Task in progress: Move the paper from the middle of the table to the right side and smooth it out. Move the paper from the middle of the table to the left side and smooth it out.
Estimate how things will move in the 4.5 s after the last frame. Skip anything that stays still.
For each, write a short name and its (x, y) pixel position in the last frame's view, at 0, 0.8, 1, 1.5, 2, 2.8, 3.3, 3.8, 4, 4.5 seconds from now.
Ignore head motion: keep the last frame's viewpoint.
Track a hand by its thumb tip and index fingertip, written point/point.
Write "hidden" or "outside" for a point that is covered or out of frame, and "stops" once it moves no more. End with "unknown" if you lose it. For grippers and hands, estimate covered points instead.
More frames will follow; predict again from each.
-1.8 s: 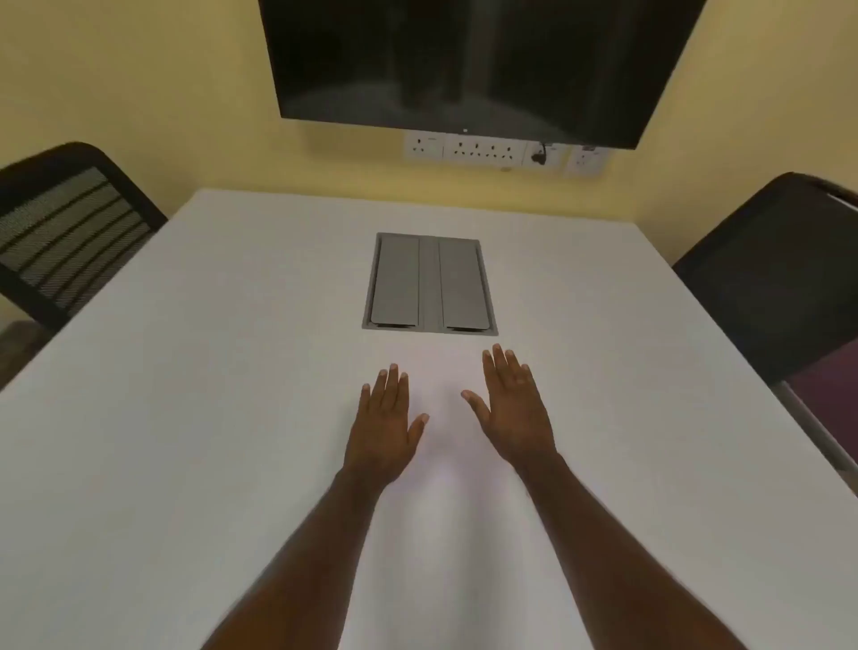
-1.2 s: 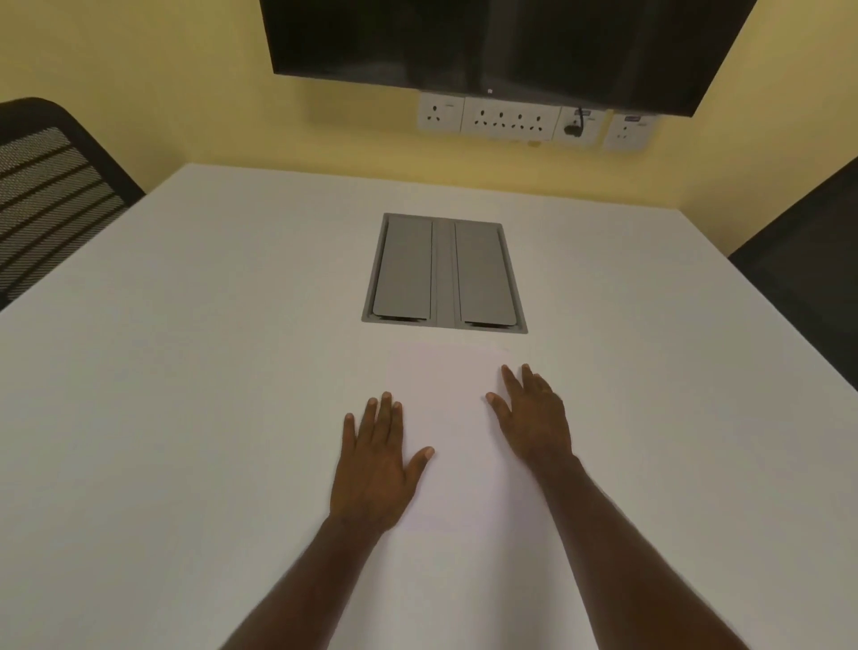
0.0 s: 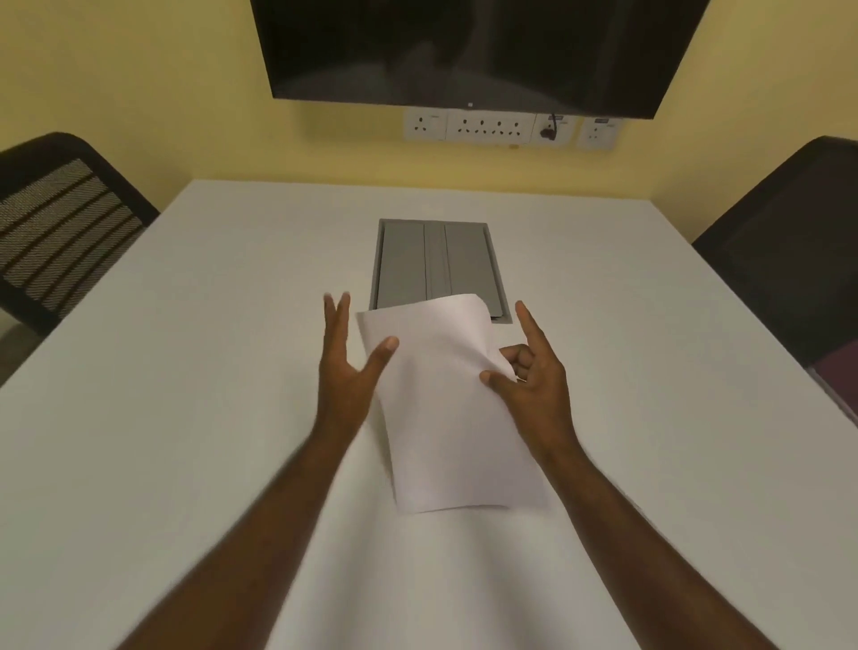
white paper sheet: (449, 402) outside outside outside outside outside stops
white paper sheet: hidden hidden (451, 412) (451, 412) (451, 412) (451, 412) (451, 412) (451, 412) (451, 412) (456, 395)
left hand: (397, 337)/(347, 294) outside outside outside outside (540, 476)/(494, 404) (439, 422)/(401, 383) (439, 428)/(407, 389) (438, 428)/(406, 389) (432, 421)/(399, 384)
right hand: (486, 373)/(523, 305) outside outside outside outside (638, 492)/(670, 431) (497, 377)/(505, 347) (486, 370)/(494, 346) (485, 370)/(490, 346) (480, 360)/(495, 310)

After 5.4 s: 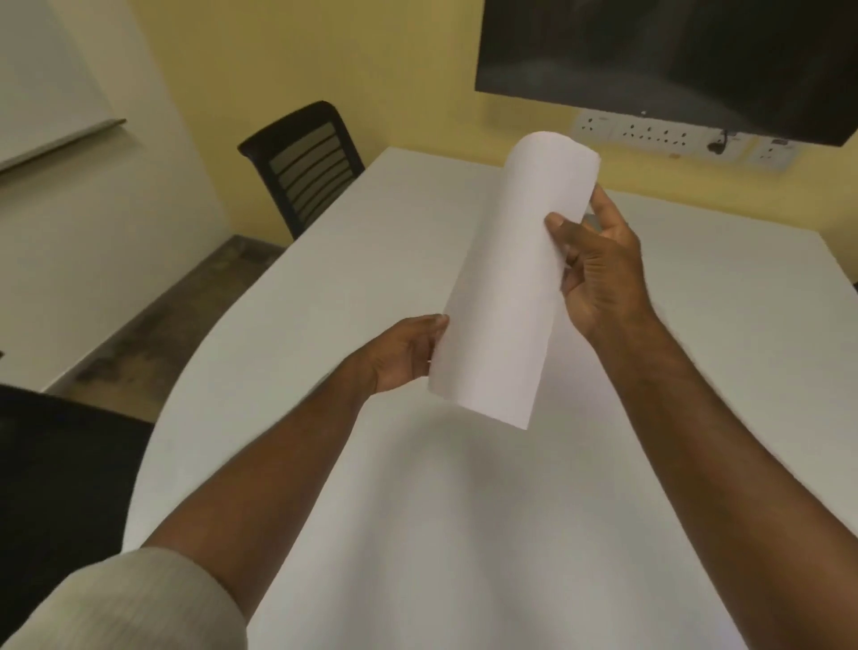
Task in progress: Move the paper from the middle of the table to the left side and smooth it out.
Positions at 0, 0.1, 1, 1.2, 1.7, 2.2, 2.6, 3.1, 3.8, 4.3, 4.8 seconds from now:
white paper sheet: (512, 281) (480, 304) (311, 469) (306, 477) (306, 478) (265, 505) (265, 505) (265, 505) (265, 505) hidden hidden
left hand: (448, 320)/(465, 328) (417, 335)/(426, 338) (291, 443)/(276, 409) (292, 459)/(273, 426) (293, 469)/(273, 432) (264, 441)/(255, 402) (185, 389)/(176, 331) outside unknown
right hand: (544, 224)/(576, 187) (531, 242)/(557, 207) (375, 497)/(385, 502) (372, 503)/(381, 509) (410, 482)/(408, 508) (357, 432)/(392, 390) (287, 376)/(320, 320) outside/(26, 276) unknown

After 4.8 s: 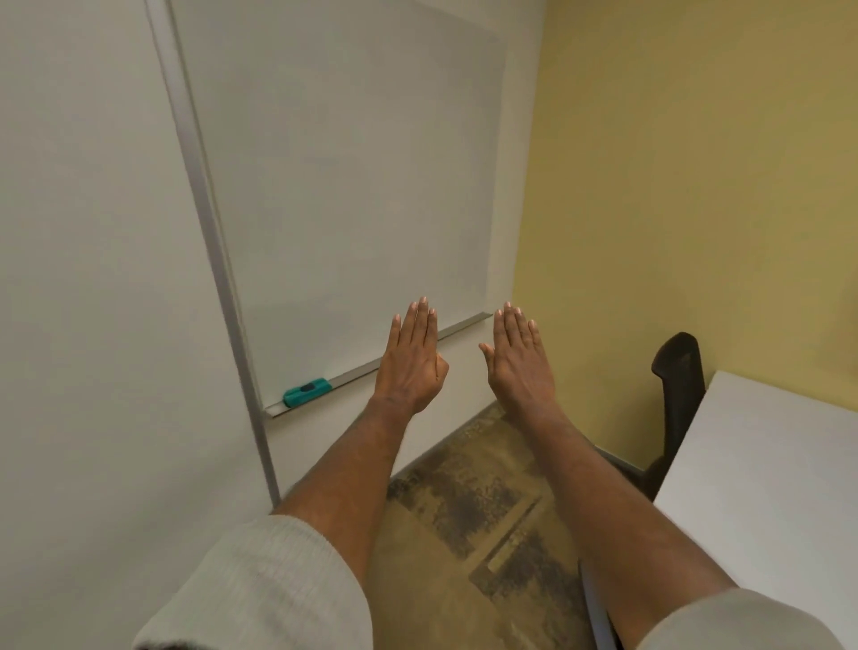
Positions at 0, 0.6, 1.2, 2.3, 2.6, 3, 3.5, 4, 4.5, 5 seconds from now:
left hand: (436, 351)/(427, 307) (495, 278)/(495, 250) (584, 254)/(590, 231) outside outside outside outside outside outside outside
right hand: (486, 344)/(504, 311) (537, 278)/(555, 259) (618, 252)/(642, 237) outside outside outside outside outside outside outside

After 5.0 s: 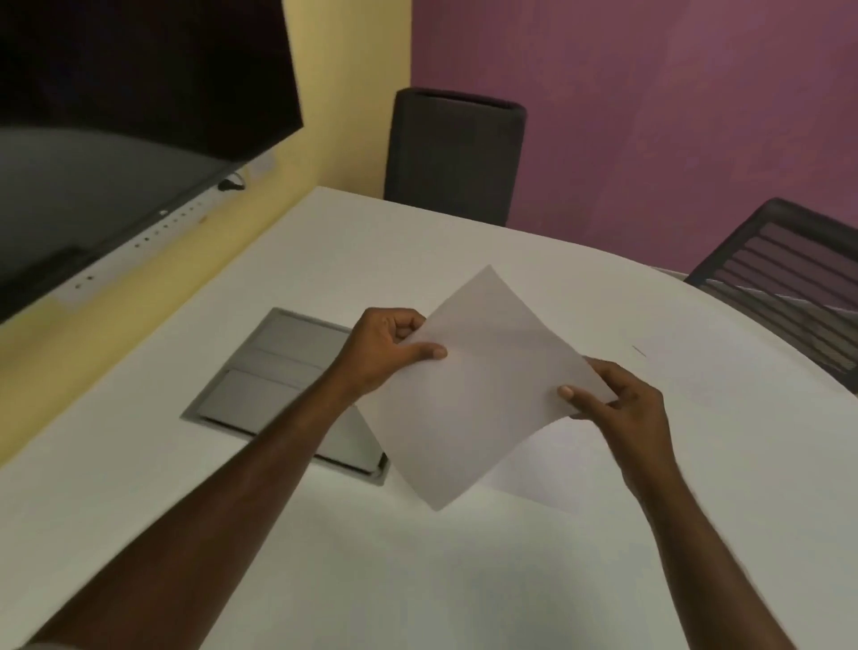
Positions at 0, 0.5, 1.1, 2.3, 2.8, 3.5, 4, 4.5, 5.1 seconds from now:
white paper sheet: (476, 386) (226, 547) outside outside hidden hidden hidden hidden hidden
left hand: (443, 354)/(430, 345) (173, 546)/(147, 503) outside (51, 574)/(37, 503) (279, 582)/(271, 462) unknown
right hand: (560, 391)/(569, 357) (307, 508)/(316, 505) (228, 615)/(243, 552) (136, 541)/(181, 455) (415, 600)/(477, 493) unknown

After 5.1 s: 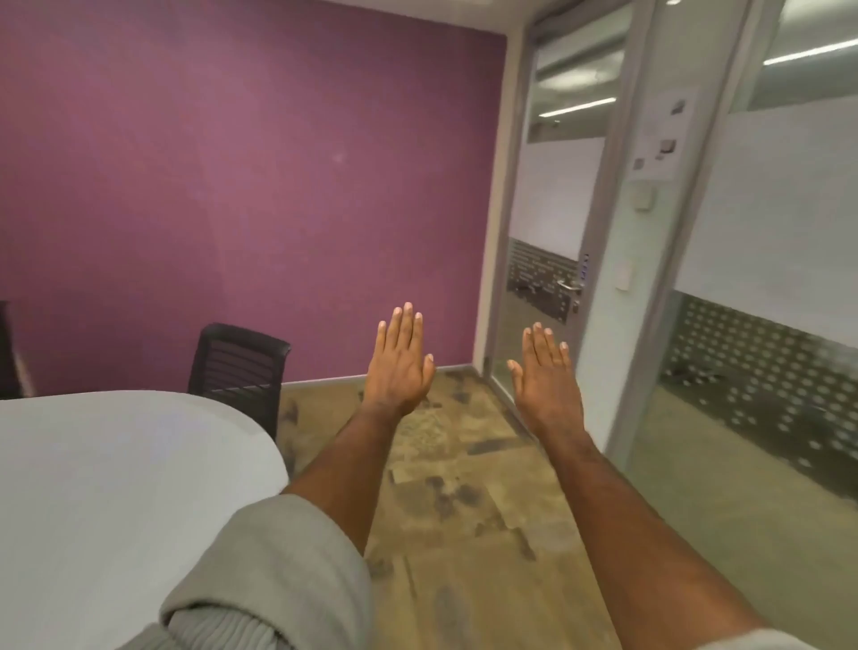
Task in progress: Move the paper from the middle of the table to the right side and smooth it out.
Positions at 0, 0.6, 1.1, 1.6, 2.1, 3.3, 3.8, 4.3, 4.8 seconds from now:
left hand: (429, 354)/(415, 316) (376, 297)/(362, 273) (339, 259)/(327, 243) (304, 247)/(293, 232) (234, 241)/(220, 228) (53, 267)/(26, 260) outside outside outside
right hand: (516, 363)/(533, 332) (425, 290)/(432, 270) (367, 259)/(371, 246) (325, 239)/(326, 228) (251, 235)/(248, 225) (51, 255)/(33, 245) outside outside outside

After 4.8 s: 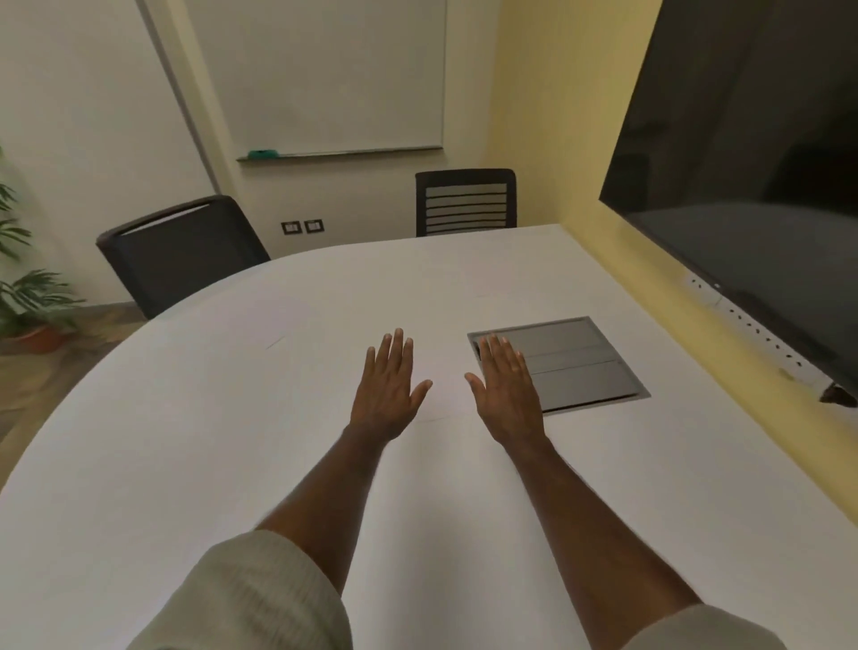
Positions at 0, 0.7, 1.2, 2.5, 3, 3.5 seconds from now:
white paper sheet: (432, 385) (432, 385) (432, 385) (626, 429) (678, 608) (649, 609)
left hand: (426, 382)/(407, 342) (407, 379)/(391, 364) (406, 389)/(391, 369) (570, 407)/(566, 417) (631, 590)/(622, 606) (627, 593)/(615, 609)
right hand: (470, 375)/(486, 341) (450, 370)/(460, 350) (447, 372)/(452, 356) (685, 432)/(685, 435) (711, 566)/(725, 575) (641, 596)/(660, 568)

